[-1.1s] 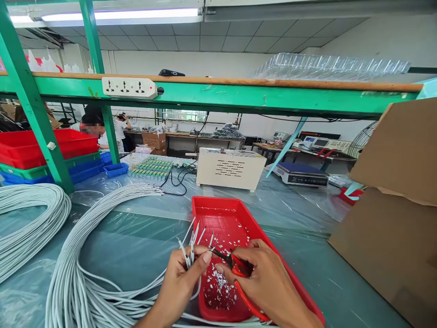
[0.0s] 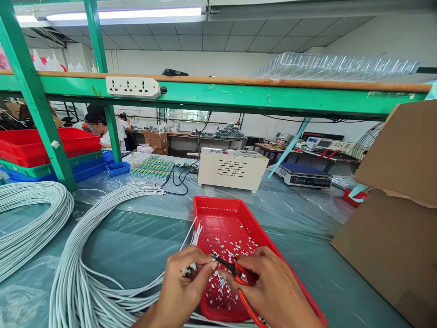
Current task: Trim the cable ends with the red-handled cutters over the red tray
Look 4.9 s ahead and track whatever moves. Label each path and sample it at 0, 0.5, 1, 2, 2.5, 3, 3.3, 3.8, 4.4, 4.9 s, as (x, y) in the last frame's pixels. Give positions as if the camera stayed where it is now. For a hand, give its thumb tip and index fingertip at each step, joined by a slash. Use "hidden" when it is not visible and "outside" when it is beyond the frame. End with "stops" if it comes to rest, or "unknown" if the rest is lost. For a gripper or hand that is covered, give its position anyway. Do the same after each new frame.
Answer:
red-handled cutters: (240, 276) (234, 280) (247, 274) (246, 272) (247, 273) (239, 267) (238, 269) (239, 272) (239, 271) (236, 276)
small bunch of white cables: (191, 270) (189, 273) (188, 261) (194, 266) (195, 264) (189, 259) (190, 261) (190, 261) (189, 262) (188, 271)
left hand: (213, 265)/(215, 270) (208, 263)/(207, 271) (217, 262)/(206, 266) (221, 268)/(217, 273) (219, 263)/(221, 274) (209, 250)/(215, 264) (211, 256)/(217, 263) (213, 262)/(217, 269) (211, 261)/(214, 269) (211, 263)/(213, 264)
right hand: (225, 270)/(248, 286) (221, 272)/(243, 290) (222, 262)/(219, 260) (223, 269)/(224, 267) (224, 267)/(226, 266) (224, 260)/(247, 275) (224, 264)/(246, 278) (222, 267)/(250, 282) (225, 265)/(244, 277) (222, 268)/(244, 286)

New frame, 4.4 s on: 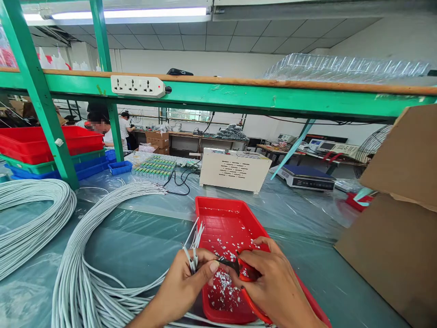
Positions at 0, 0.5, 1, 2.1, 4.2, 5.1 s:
red-handled cutters: (244, 273) (240, 278) (249, 284) (252, 271) hidden (231, 267)
small bunch of white cables: (193, 262) (193, 272) (194, 264) (196, 273) (196, 276) (189, 262)
left hand: (217, 263)/(219, 270) (216, 264)/(218, 266) (222, 264)/(227, 268) (219, 266)/(222, 276) (217, 281)/(216, 284) (209, 255)/(207, 265)
right hand: (230, 267)/(249, 280) (226, 270)/(249, 288) (250, 269)/(237, 265) (228, 267)/(232, 278) unknown

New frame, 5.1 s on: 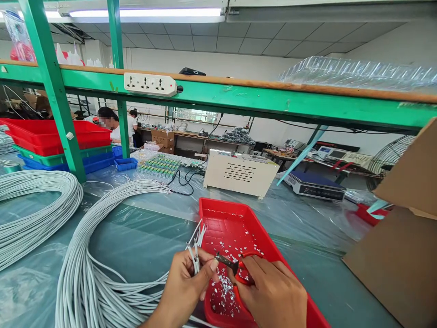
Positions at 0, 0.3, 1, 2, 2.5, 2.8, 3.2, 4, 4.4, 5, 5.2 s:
red-handled cutters: (239, 271) (238, 272) (243, 281) (254, 287) (257, 292) (259, 296) (263, 300) (259, 284) (249, 280) (247, 283) (247, 283)
small bunch of white cables: (196, 262) (195, 263) (196, 262) (207, 270) (216, 265) (218, 266) (225, 274) (201, 263) (200, 263) (202, 266) (201, 267)
left hand: (217, 257)/(214, 267) (219, 260)/(212, 264) (219, 259)/(219, 264) (234, 278)/(237, 291) (226, 273)/(225, 273) (234, 281)/(219, 276) (241, 287)/(225, 284) (224, 260)/(224, 267) (221, 262)/(223, 268) (225, 268)/(223, 282) (226, 273)/(224, 277)
right hand: (241, 263)/(245, 270) (237, 262)/(245, 274) (235, 263)/(245, 278) (241, 273)/(240, 281) unknown

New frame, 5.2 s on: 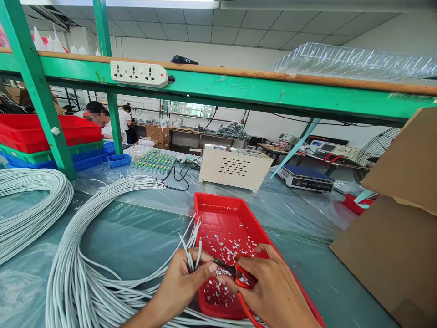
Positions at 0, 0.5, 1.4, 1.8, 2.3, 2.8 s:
red-handled cutters: (239, 276) (238, 277) (235, 280) (233, 285) (244, 280) (243, 284)
left hand: (218, 268)/(216, 271) (212, 265)/(215, 269) (211, 264)/(209, 264) (211, 264)/(210, 270) (215, 261)/(220, 272) (220, 267)/(218, 288)
right hand: (223, 275)/(249, 287) (224, 273)/(248, 290) (227, 269)/(242, 287) (218, 279)/(240, 298) (226, 266)/(220, 257) (223, 268)/(217, 264)

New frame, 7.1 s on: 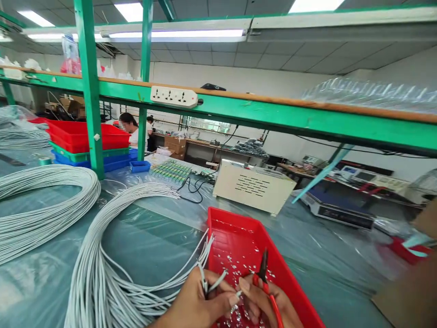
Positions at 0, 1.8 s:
red-handled cutters: (266, 287) (257, 307)
small bunch of white cables: (208, 286) (216, 301)
left hand: (241, 301)/(235, 307) (228, 293)/(234, 292)
right hand: (242, 282)/(247, 305) (235, 287)/(231, 286)

